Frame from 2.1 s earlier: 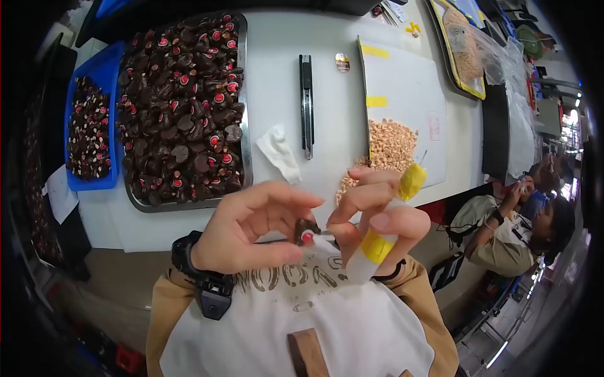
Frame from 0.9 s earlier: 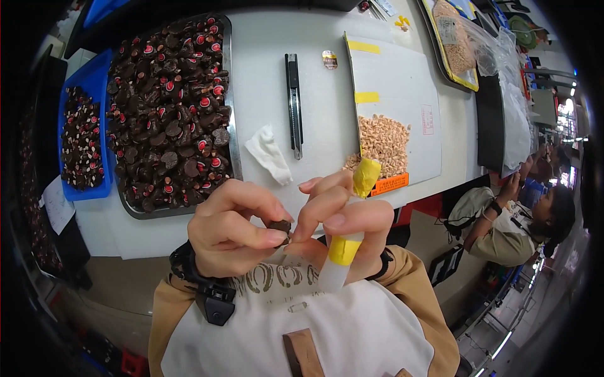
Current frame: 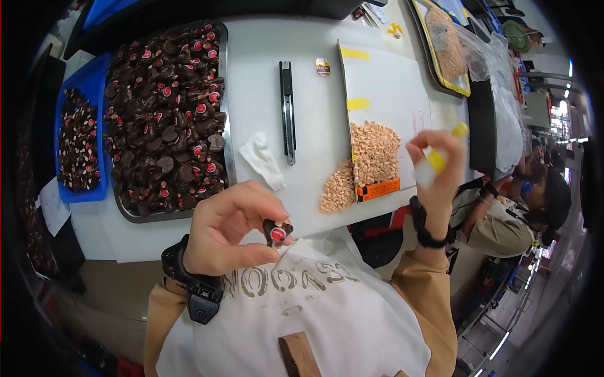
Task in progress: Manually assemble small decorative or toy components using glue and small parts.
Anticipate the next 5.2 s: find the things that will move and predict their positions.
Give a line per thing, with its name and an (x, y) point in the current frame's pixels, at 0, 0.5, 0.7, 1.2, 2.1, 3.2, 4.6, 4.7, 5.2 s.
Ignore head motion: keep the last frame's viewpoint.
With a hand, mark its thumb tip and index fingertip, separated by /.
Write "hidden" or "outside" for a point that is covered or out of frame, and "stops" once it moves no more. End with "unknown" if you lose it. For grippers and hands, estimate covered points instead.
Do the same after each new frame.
glue bottle with yellow tape: (439, 157) (349, 231) (341, 229) (365, 241) (345, 250) (378, 264) (353, 259) (355, 259) (390, 300)
brown figurine with red spot: (277, 232) (289, 244) (291, 244) (278, 227) (272, 221) hidden hidden hidden hidden
brown figurine with red spot: hidden hidden hidden hidden hidden (107, 128) (266, 223) (264, 220) (255, 213)
left hand: (277, 258)/(281, 210) (288, 265)/(305, 195) (288, 263)/(303, 185) (272, 252)/(283, 200) (273, 246)/(279, 202) (110, 133)/(106, 121) (250, 235)/(254, 199) (248, 239)/(254, 201) (238, 230)/(242, 192)
right hand: (412, 149)/(429, 141) (308, 220)/(316, 211) (306, 222)/(311, 207) (310, 241)/(324, 241) (299, 243)/(312, 242) (330, 303)/(340, 241) (365, 285)/(309, 233) (366, 288)/(310, 236) (369, 344)/(354, 317)

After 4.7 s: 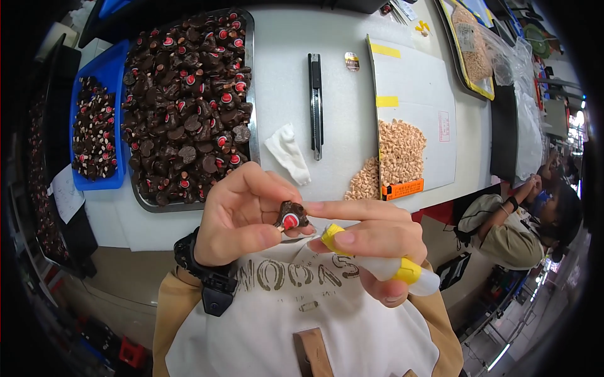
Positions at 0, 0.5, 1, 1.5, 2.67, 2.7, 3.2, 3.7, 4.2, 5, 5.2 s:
glue bottle with yellow tape: (382, 261) (413, 303) (373, 355) (387, 210) (385, 176) (385, 176) (368, 222) (361, 231) (369, 239) (417, 245) (467, 159)
brown figurine with red spot: (292, 217) (282, 209) (281, 208) (267, 200) (277, 204) (279, 206) (308, 253) (307, 247) (309, 249) (291, 219) (291, 227)
left hand: (274, 235)/(282, 197) (263, 226)/(269, 187) (262, 227)/(268, 184) (246, 218)/(257, 172) (259, 221)/(269, 177) (262, 223)/(271, 177) (293, 268)/(323, 208) (294, 263)/(322, 201) (296, 267)/(323, 201) (281, 235)/(296, 185) (284, 249)/(297, 214)
right hand: (390, 291)/(338, 236) (388, 346)/(379, 320) outside/(335, 343) (372, 195)/(374, 186) (383, 168)/(379, 161) (382, 168)/(379, 161) (324, 229)/(334, 210) (320, 233)/(326, 216) (324, 232)/(336, 222) (370, 213)/(391, 219) (455, 147)/(468, 144)

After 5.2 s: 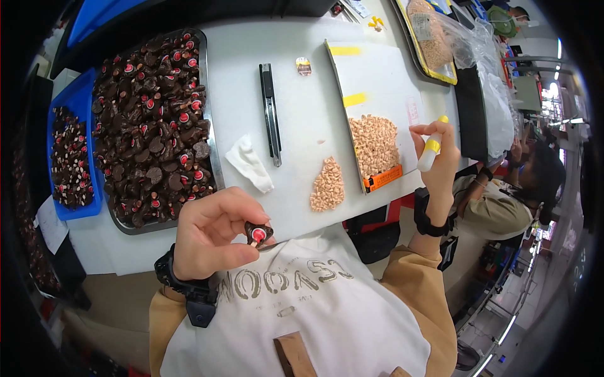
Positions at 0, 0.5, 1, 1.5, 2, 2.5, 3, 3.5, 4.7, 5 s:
glue bottle with yellow tape: (432, 145) (360, 152) (336, 146) (334, 147) (340, 236) (326, 230) (349, 209) (323, 213) (318, 218) (324, 217)
brown figurine with red spot: (258, 233) (255, 231) (258, 232) (259, 232) (271, 244) (273, 256) (276, 241) (280, 243) (279, 236) (279, 235)
left hand: (254, 254)/(261, 219) (251, 259)/(248, 173) (254, 258)/(254, 182) (254, 259)/(257, 184) (269, 266)/(279, 195) (267, 281)/(282, 213) (272, 265)/(281, 188) (280, 263)/(275, 170) (279, 257)/(276, 169) (279, 256)/(276, 170)
right hand: (419, 135)/(431, 130) (357, 153)/(354, 137) (344, 141)/(336, 132) (344, 143)/(336, 133) (294, 238)/(296, 236) (281, 219)/(295, 209) (297, 206)/(328, 186) (287, 224)/(295, 198) (296, 216)/(295, 201) (298, 206)/(305, 200)

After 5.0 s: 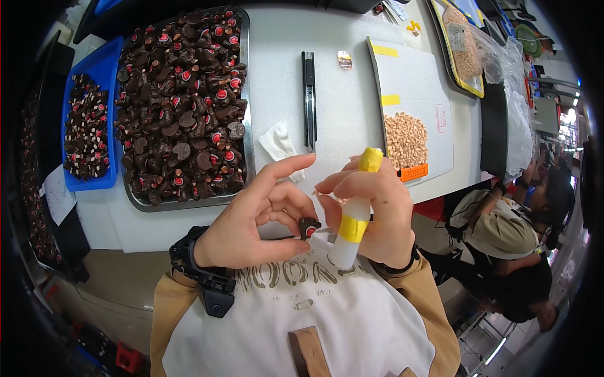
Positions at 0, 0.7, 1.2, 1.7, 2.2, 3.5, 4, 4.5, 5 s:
glue bottle with yellow tape: (357, 213) (351, 236) (453, 182) (441, 129) (416, 241) (366, 241) (362, 240) (367, 245) (393, 254)
brown figurine with red spot: (308, 227) (304, 220) (300, 220) (299, 215) (308, 240) (296, 215) (292, 212) (299, 221) (301, 233)
left hand: (304, 249)/(311, 160) (302, 244)/(301, 157) (301, 240)/(307, 209) (298, 235)/(305, 201) (300, 265)/(326, 192) (291, 240)/(300, 197) (291, 238)/(293, 195) (295, 247)/(300, 206) (293, 259)/(301, 221)
right hand: (329, 199)/(342, 194) (321, 228)/(328, 221) (440, 158)/(456, 155) (429, 125)/(438, 117) (367, 219)/(401, 223) (323, 217)/(353, 231) (317, 228)/(332, 227) (315, 232)/(334, 238) (326, 234)/(365, 242)

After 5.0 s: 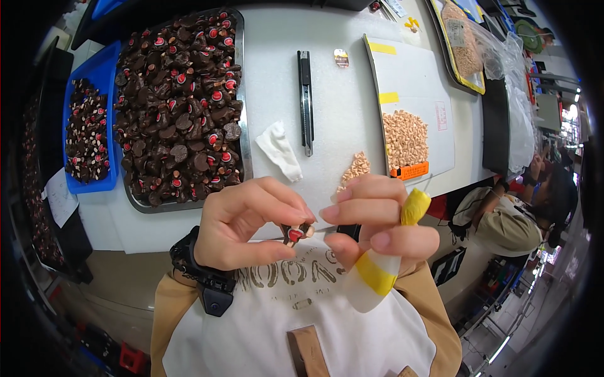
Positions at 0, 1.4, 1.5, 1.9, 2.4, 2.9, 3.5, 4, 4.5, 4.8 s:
glue bottle with yellow tape: (389, 254) (428, 262) (431, 261) (431, 268) (375, 266) (370, 262) (366, 260) (367, 259) (392, 179) (378, 174)
brown figurine with red spot: hidden hidden hidden (206, 216) (278, 224) (283, 230) (283, 232) (278, 223) (265, 206) (270, 210)
left hand: (288, 259)/(294, 221) (144, 191)/(129, 158) (188, 190)/(189, 167) (214, 220)/(215, 202) (268, 252)/(269, 199) (269, 255)/(273, 207) (268, 257)/(272, 209) (266, 250)/(264, 200) (256, 234)/(253, 185) (258, 234)/(256, 187)
right hand: (320, 234)/(359, 242) (423, 320)/(433, 254) (429, 315)/(436, 246) (424, 315)/(434, 242) (384, 323)/(335, 241) (376, 296)/(323, 234) (382, 299)/(319, 237) (373, 301)/(322, 237) (381, 177)/(384, 158) (376, 174)/(372, 158)

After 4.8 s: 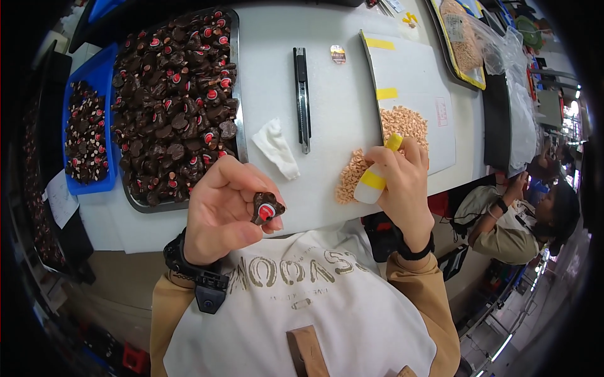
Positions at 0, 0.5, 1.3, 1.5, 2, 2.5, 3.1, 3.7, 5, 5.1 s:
glue bottle with yellow tape: (377, 172) (394, 242) (362, 241) (346, 239) (366, 247) (349, 238) (456, 147) (456, 236) (360, 240) (359, 239)
brown figurine with red spot: (267, 208) (301, 244) (294, 256) (297, 257) (293, 244) (287, 217) (286, 222) (295, 239) (296, 255) (296, 257)
left hand: (256, 233)/(253, 185) (282, 261)/(305, 207) (279, 276)/(313, 212) (281, 278)/(316, 216) (283, 264)/(305, 199) (281, 242)/(279, 195) (282, 243)/(291, 203) (287, 262)/(310, 191) (287, 274)/(315, 221) (287, 276)/(315, 221)
right hand: (375, 171)/(371, 155) (364, 211)/(369, 201) (312, 230)/(321, 228) (300, 249)/(306, 233) (317, 238)/(325, 228) (304, 228)/(316, 221) (446, 138)/(455, 132) (414, 197)/(439, 195) (313, 230)/(334, 228) (315, 231)/(336, 228)

